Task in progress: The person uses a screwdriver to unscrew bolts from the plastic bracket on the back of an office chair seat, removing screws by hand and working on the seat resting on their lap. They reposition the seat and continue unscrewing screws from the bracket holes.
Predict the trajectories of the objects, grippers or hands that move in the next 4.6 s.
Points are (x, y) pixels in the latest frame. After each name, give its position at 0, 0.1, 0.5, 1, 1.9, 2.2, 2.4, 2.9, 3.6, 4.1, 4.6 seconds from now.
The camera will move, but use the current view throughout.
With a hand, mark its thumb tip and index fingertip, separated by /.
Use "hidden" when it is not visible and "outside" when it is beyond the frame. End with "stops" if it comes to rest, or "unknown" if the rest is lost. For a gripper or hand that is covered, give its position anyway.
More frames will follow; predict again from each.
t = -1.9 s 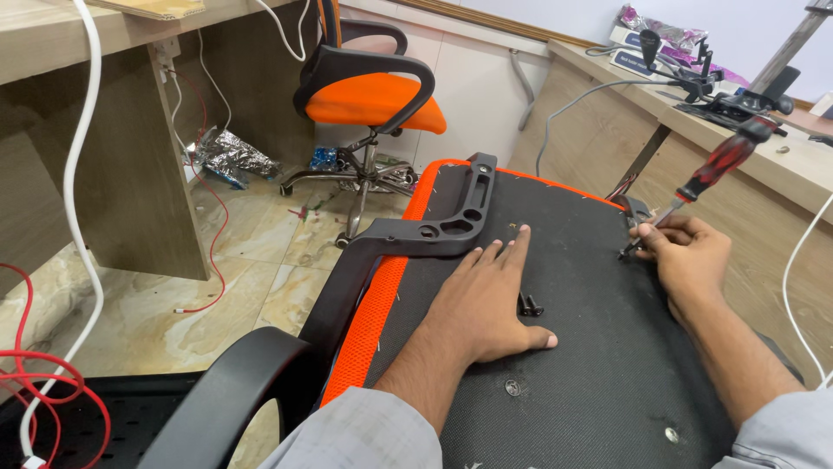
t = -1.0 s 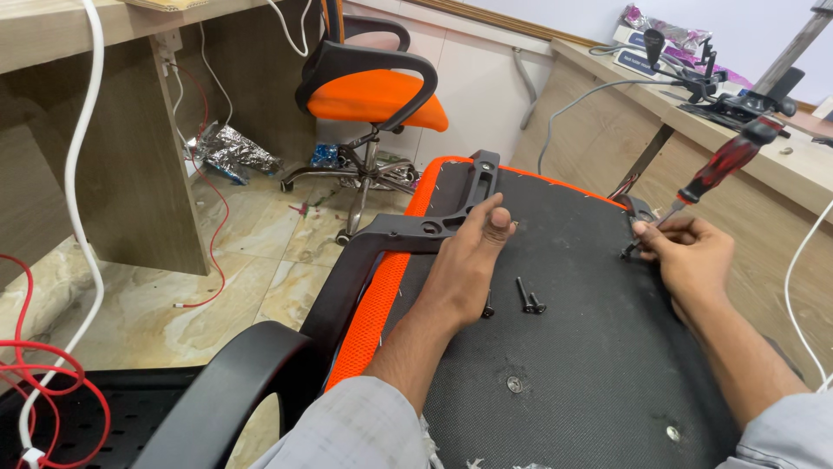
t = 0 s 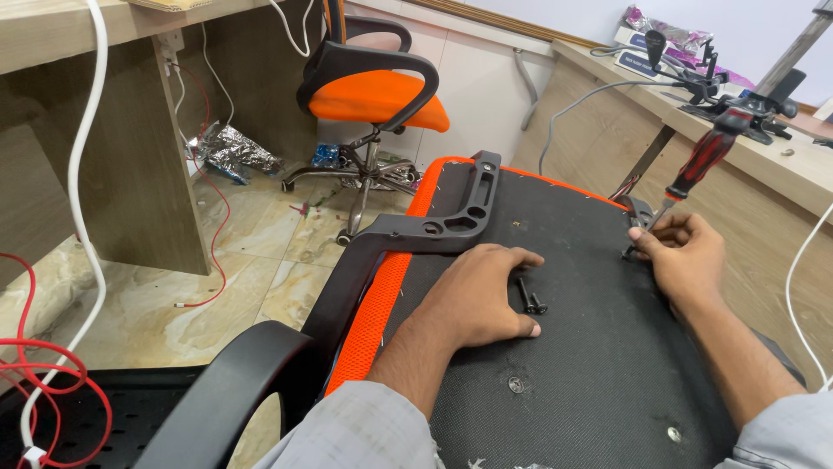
red and black screwdriver: (686, 180) (693, 181) (709, 195) (696, 185) (692, 187) (687, 184) (683, 182) (701, 193) (680, 183) (670, 187) (687, 189)
left hand: (531, 334)/(536, 260) (530, 329)/(533, 241) (528, 327)/(529, 250) (530, 322)/(537, 291) (455, 209)/(490, 205) (476, 226)/(498, 215) (497, 276)/(517, 238) (523, 322)/(532, 296) (527, 313)/(535, 297) (526, 319)/(533, 260) (528, 317)/(530, 276)
right hand: (639, 234)/(655, 227) (641, 233)/(647, 216) (647, 232)/(650, 227) (638, 233)/(650, 230) (645, 226)/(643, 222) (638, 235)/(647, 231) (641, 233)/(638, 223) (642, 233)/(646, 229) (632, 235)/(639, 220) (625, 236)/(634, 227) (643, 239)/(639, 228)

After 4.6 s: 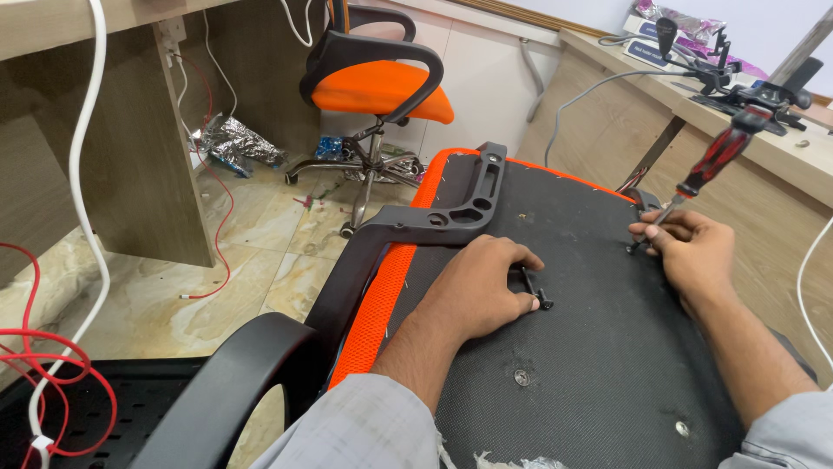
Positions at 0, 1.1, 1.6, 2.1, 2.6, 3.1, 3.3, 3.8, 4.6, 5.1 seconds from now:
red and black screwdriver: (696, 179) (699, 180) (695, 180) (706, 186) (685, 178) (695, 184) (694, 183) (697, 193) (692, 225) (686, 225)
black and orange chair seat with armrests: (561, 319) (561, 319) (561, 319) (561, 319) (561, 319) (561, 319) (561, 319) (566, 322) (553, 304) (559, 275)
long black screw: (528, 283) (528, 283) (528, 283) (528, 283) (528, 283) (528, 283) (531, 290) (541, 242) (554, 178) (536, 167)
left hand: (532, 308)/(535, 267) (529, 307)/(530, 281) (529, 309)/(528, 281) (531, 310)/(530, 282) (531, 309)/(531, 283) (531, 309)/(531, 283) (533, 308)/(537, 290) (536, 243)/(532, 244) (546, 196)/(550, 183) (530, 191)/(526, 183)
right hand: (650, 229)/(646, 218) (648, 228)/(658, 219) (647, 228)/(653, 217) (646, 230)/(655, 223) (649, 226)/(641, 215) (650, 227)/(643, 222) (650, 224)/(646, 220) (651, 232)/(651, 229) (620, 248)/(619, 242) (621, 246)/(616, 244)

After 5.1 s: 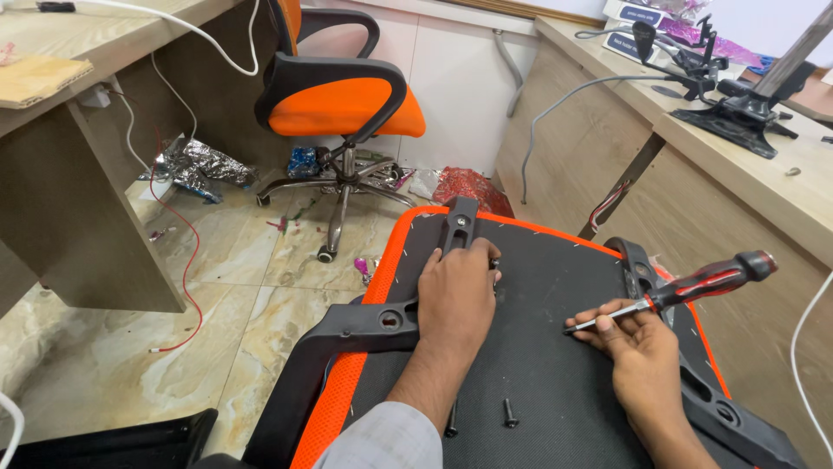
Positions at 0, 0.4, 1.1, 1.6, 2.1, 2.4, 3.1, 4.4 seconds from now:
red and black screwdriver: (674, 294) (656, 292) (649, 299) (650, 300) (647, 302) stops
left hand: (497, 270)/(492, 257) (479, 291)/(488, 263) (469, 293)/(476, 273) (485, 302)/(490, 297) (478, 305)/(482, 291) (472, 302)/(474, 291) (483, 326)/(491, 311) (485, 299)/(485, 273)
right hand: (603, 316)/(598, 311) (591, 319)/(587, 312) (584, 327)/(581, 320) stops

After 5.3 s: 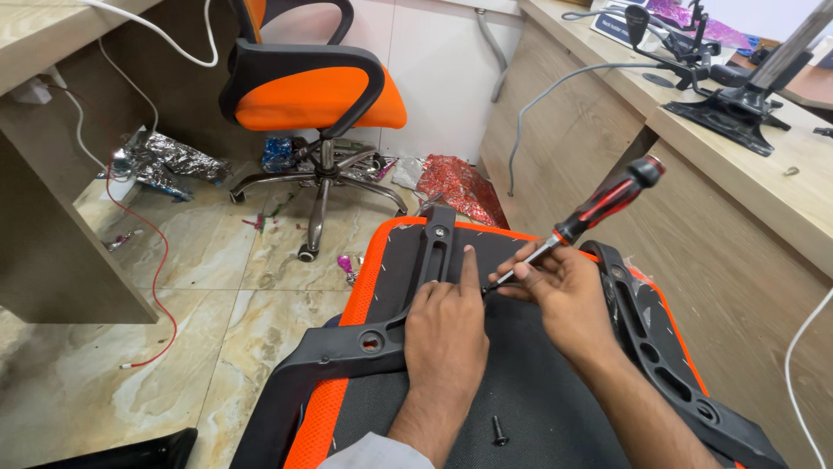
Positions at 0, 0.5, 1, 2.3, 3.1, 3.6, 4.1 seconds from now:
red and black screwdriver: (579, 223) (550, 210) (547, 208) (533, 202) (531, 204) (519, 203) (515, 200)
right hand: (519, 267)/(516, 259) (505, 261)/(500, 252) (503, 259)/(498, 253) (496, 256)/(492, 237) (497, 260)/(502, 246) (492, 262)/(501, 251) (488, 263)/(498, 243)

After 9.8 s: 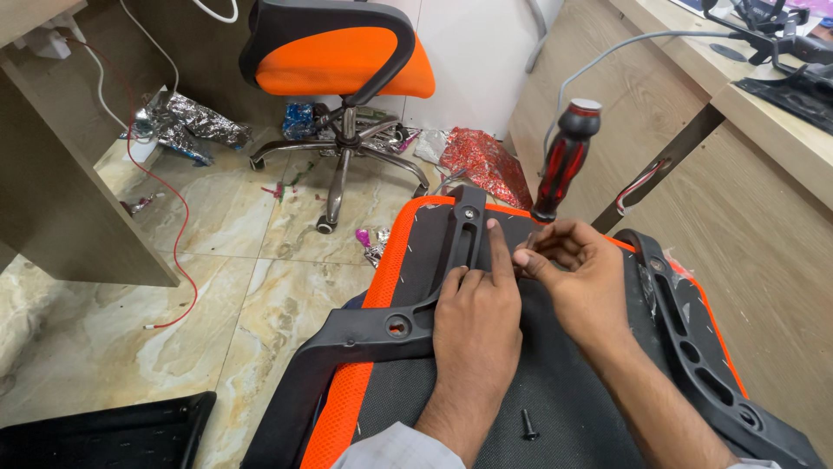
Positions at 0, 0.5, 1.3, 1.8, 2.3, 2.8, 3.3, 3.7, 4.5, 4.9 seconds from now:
red and black screwdriver: (549, 195) (569, 198) (548, 194) (539, 197) (564, 199) (561, 199) (559, 195) (543, 200) (562, 194) (570, 197)
right hand: (520, 252)/(533, 239) (528, 252)/(527, 236) (526, 257)/(519, 238) (520, 260)/(524, 243) (531, 255)/(525, 238) (521, 251)/(530, 237) (526, 255)/(523, 239) (523, 257)/(528, 237) (534, 252)/(527, 234) (537, 253)/(524, 232)

